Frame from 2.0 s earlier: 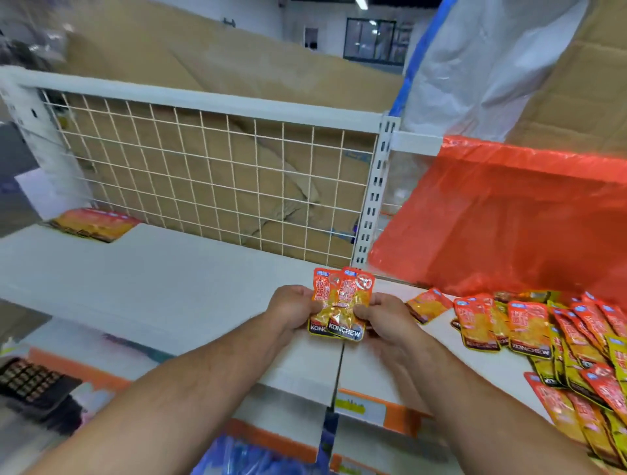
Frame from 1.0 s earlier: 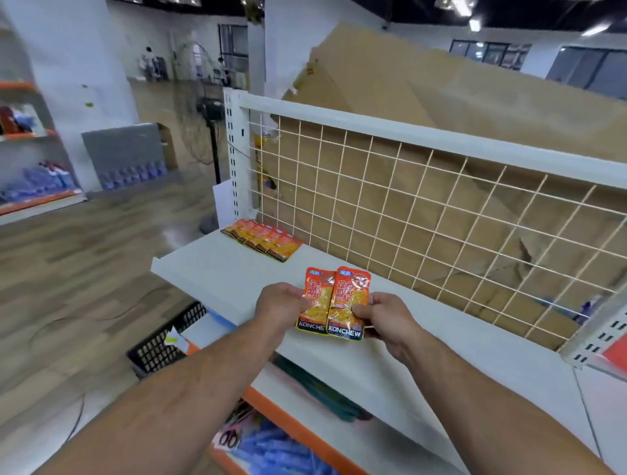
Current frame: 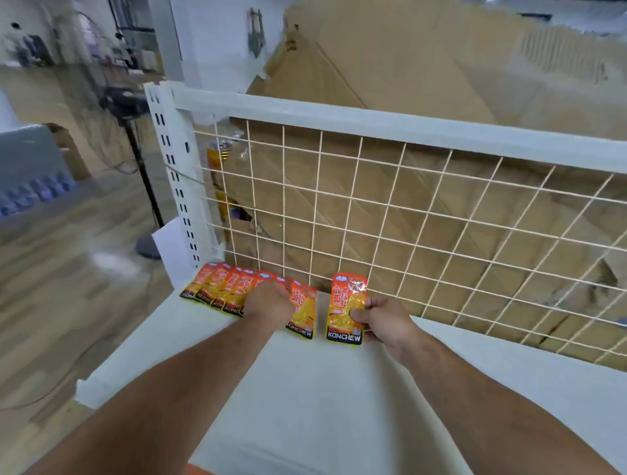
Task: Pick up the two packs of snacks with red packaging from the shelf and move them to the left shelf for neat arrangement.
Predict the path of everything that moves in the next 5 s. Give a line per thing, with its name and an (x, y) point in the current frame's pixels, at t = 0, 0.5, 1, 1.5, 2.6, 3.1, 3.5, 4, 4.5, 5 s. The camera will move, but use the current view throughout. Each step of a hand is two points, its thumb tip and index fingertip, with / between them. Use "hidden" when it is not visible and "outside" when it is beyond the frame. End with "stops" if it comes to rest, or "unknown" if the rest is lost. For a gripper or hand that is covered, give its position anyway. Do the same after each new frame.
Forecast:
red Konchew snack pack: (303, 310) (303, 309) (303, 308) (291, 305) hidden (289, 303) stops
red Konchew snack pack: (346, 309) (339, 306) (330, 311) (314, 307) stops
left hand: (286, 299)/(286, 295) (283, 299)/(282, 298) (286, 280)/(289, 264) (284, 277)/(287, 256) (315, 294)/(320, 274) (429, 357)/(432, 325) outside/(623, 444) outside outside outside
right hand: (350, 315)/(347, 309) (341, 313)/(339, 309) (332, 316)/(332, 311) (317, 313)/(321, 309) (333, 306)/(346, 301) (450, 383)/(483, 354) outside outside outside outside

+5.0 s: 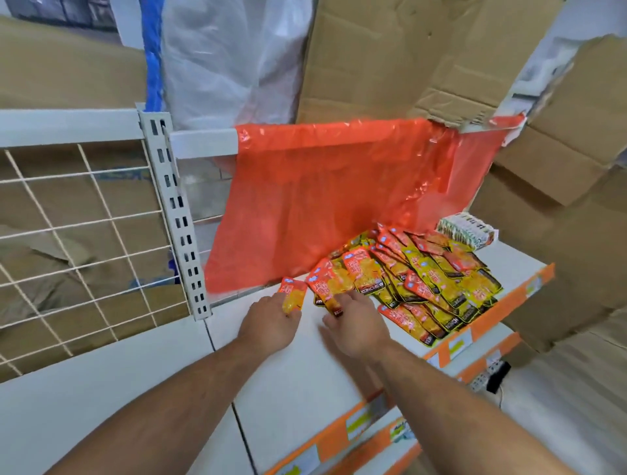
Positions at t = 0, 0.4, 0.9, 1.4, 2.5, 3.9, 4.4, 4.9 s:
red Konchew snack pack: (292, 295) (292, 298) (296, 306) (295, 307) outside hidden outside outside
red Konchew snack pack: (326, 290) (330, 284) (329, 289) (332, 291) (108, 455) outside outside outside
left hand: (295, 308)/(284, 299) (294, 309)/(275, 301) (284, 326)/(276, 315) (272, 321)/(277, 312) outside unknown
right hand: (327, 315)/(334, 302) (333, 303)/(341, 298) (337, 312)/(345, 282) (335, 293)/(336, 306) outside/(121, 470) outside outside outside

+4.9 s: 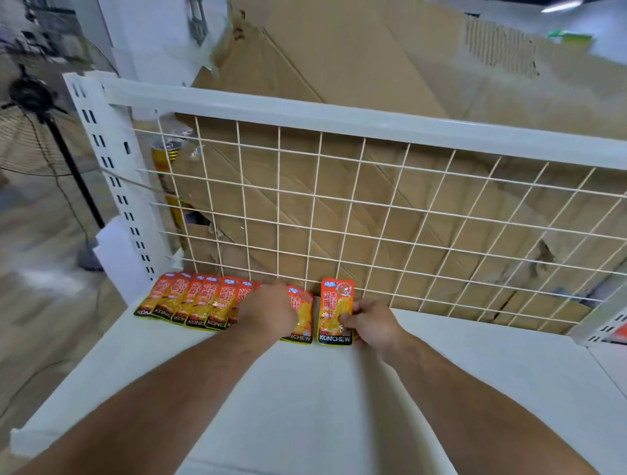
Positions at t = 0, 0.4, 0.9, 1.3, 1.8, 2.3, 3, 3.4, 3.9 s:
red Konchew snack pack: (301, 314) (285, 313) (280, 311) (280, 311) (280, 311) (280, 311) hidden hidden hidden
red Konchew snack pack: (336, 311) (318, 316) (316, 313) stops
left hand: (286, 309)/(279, 297) (280, 291)/(275, 275) (277, 293)/(272, 273) (277, 297)/(272, 277) (294, 301)/(293, 281) (389, 341)/(388, 306) outside outside outside
right hand: (340, 322)/(342, 320) (326, 322)/(331, 322) (326, 314)/(327, 318) (323, 311)/(328, 314) (328, 310)/(340, 313) (411, 363)/(432, 325) outside outside outside

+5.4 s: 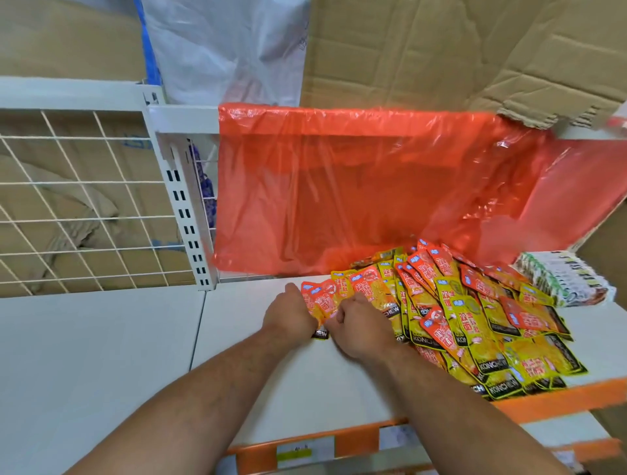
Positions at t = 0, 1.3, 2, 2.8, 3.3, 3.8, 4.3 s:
red Konchew snack pack: (313, 306) (208, 330) outside outside outside outside outside
red Konchew snack pack: (330, 299) (251, 324) outside outside outside outside outside
left hand: (312, 320)/(295, 299) (204, 348)/(196, 347) outside outside outside outside outside
right hand: (326, 320)/(339, 319) (258, 328)/(261, 336) outside outside outside outside outside

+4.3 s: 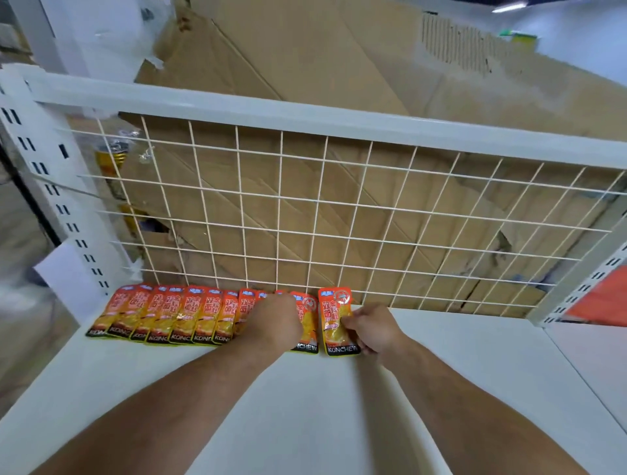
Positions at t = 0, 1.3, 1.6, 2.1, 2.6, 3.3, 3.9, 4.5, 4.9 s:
red Konchew snack pack: (338, 320) (316, 323) (319, 324) (312, 312) stops
left hand: (288, 321)/(288, 321) (278, 304)/(273, 299) (281, 310)/(278, 301) (376, 348)/(371, 309) (610, 449)/(572, 390) outside outside outside outside
right hand: (344, 321)/(350, 328) (332, 318)/(332, 314) (330, 312)/(337, 319) (390, 360)/(407, 327) outside outside outside outside outside

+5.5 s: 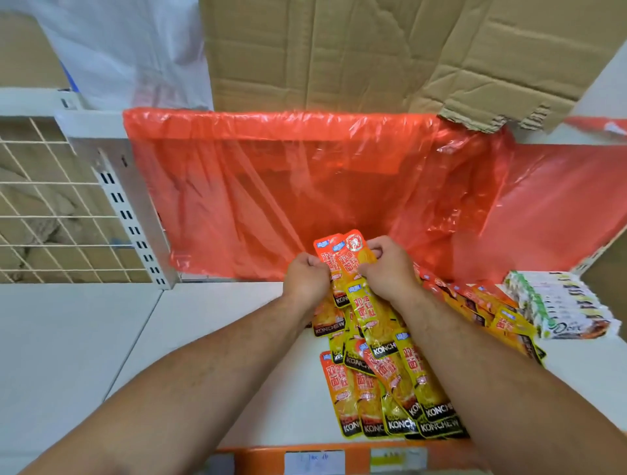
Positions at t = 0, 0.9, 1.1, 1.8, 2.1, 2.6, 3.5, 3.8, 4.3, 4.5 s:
red Konchew snack pack: (328, 260) (246, 326) (249, 325) (240, 330) (217, 328) (13, 357) outside outside outside outside
red Konchew snack pack: (352, 260) (273, 318) (279, 330) (269, 329) (262, 328) (78, 350) outside outside outside outside
left hand: (320, 267)/(324, 269) (262, 329)/(237, 321) (268, 325)/(238, 314) (257, 336)/(237, 323) (228, 323)/(211, 332) (50, 361)/(41, 358) outside outside outside outside
right hand: (360, 269)/(361, 251) (288, 310)/(289, 303) (293, 322)/(299, 311) (282, 317)/(288, 308) (272, 316)/(283, 307) (106, 336)/(113, 338) outside outside outside outside

